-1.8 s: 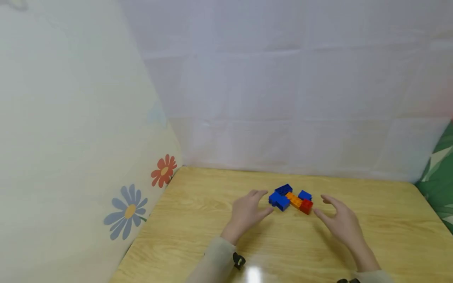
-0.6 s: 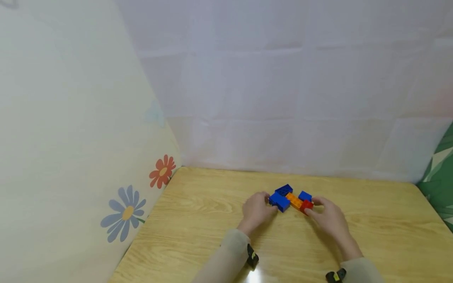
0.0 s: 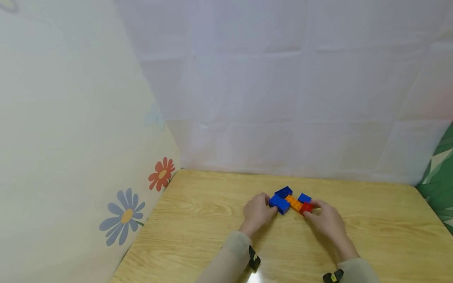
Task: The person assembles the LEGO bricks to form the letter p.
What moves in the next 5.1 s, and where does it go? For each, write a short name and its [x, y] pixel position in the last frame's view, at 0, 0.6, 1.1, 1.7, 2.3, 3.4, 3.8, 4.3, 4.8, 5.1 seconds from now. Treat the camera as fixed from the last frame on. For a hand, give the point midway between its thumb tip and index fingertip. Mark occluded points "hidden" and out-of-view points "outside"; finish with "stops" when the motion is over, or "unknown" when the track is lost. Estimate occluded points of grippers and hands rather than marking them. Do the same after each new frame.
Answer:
blue square LEGO brick: [275, 201] [273, 201] [271, 206] [278, 217] [288, 233] [291, 236] [291, 236] [291, 237] [291, 239] [293, 241]
red square LEGO brick: [306, 208] [307, 209] [309, 209] [313, 211] [314, 213] [307, 216] [300, 221] [295, 226] [293, 229] [292, 229]
left hand: [259, 204] [257, 203] [257, 204] [264, 216] [275, 232] [277, 234] stops
right hand: [290, 206] [292, 205] [293, 206] [297, 208] [297, 209] [292, 212] [286, 218] [280, 223] stops

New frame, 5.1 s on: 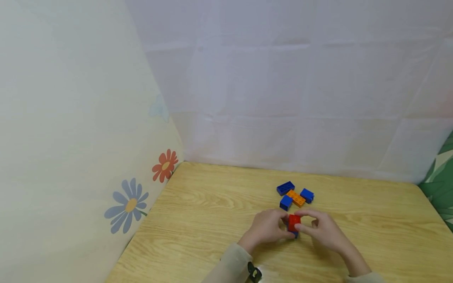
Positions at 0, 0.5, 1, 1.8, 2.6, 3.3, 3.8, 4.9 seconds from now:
right hand: [278, 218] [277, 219] [277, 219] [278, 218] [283, 210] [284, 202] [284, 199] [280, 196]

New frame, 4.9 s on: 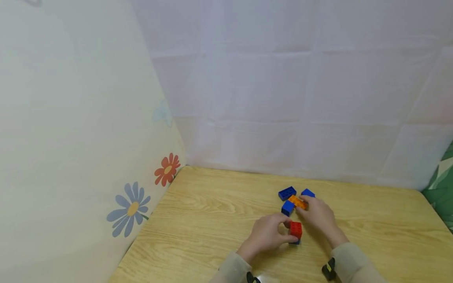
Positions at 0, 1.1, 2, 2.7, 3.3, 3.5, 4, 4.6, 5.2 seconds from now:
orange rectangular LEGO brick: [298, 202] [300, 203] [307, 202] [306, 210] [304, 221] [303, 223] stops
right hand: [282, 202] [285, 202] [293, 200] [292, 208] [290, 219] [289, 220] stops

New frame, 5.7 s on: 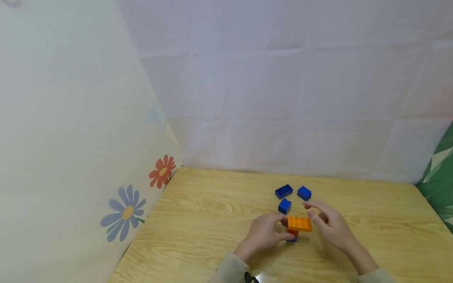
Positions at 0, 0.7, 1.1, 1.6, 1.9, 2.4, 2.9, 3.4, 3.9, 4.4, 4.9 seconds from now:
blue square LEGO brick: [304, 193] [304, 193] [304, 193] [304, 193] [303, 192] [304, 192] [308, 193] [310, 196] [312, 199] [310, 205] [302, 209]
right hand: [290, 207] [295, 192] [294, 190] [291, 191] [290, 192] [289, 193] [293, 192] [296, 192] [297, 195] [293, 200] [286, 204]

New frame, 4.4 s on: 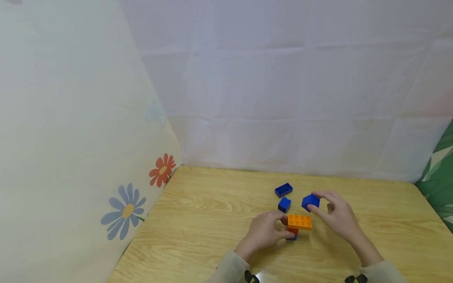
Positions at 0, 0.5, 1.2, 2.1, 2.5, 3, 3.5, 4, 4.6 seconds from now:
blue square LEGO brick: [311, 203] [303, 207] [296, 213] [294, 216] stops
right hand: [294, 199] [286, 202] [278, 210] [276, 210] [276, 211] [276, 210] [278, 207] [282, 194] [274, 197]

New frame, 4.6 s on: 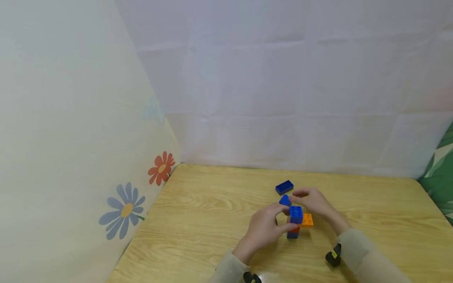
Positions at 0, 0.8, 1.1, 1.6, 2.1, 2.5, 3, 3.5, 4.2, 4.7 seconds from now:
blue square LEGO brick: [285, 201] [285, 200] [285, 200] [286, 201] [292, 199] [298, 196] [308, 196] [312, 203] [317, 212] [316, 215]
right hand: [275, 195] [271, 199] [270, 198] [272, 198] [278, 194] [284, 190] [293, 188] [297, 196] [301, 207] [301, 210]

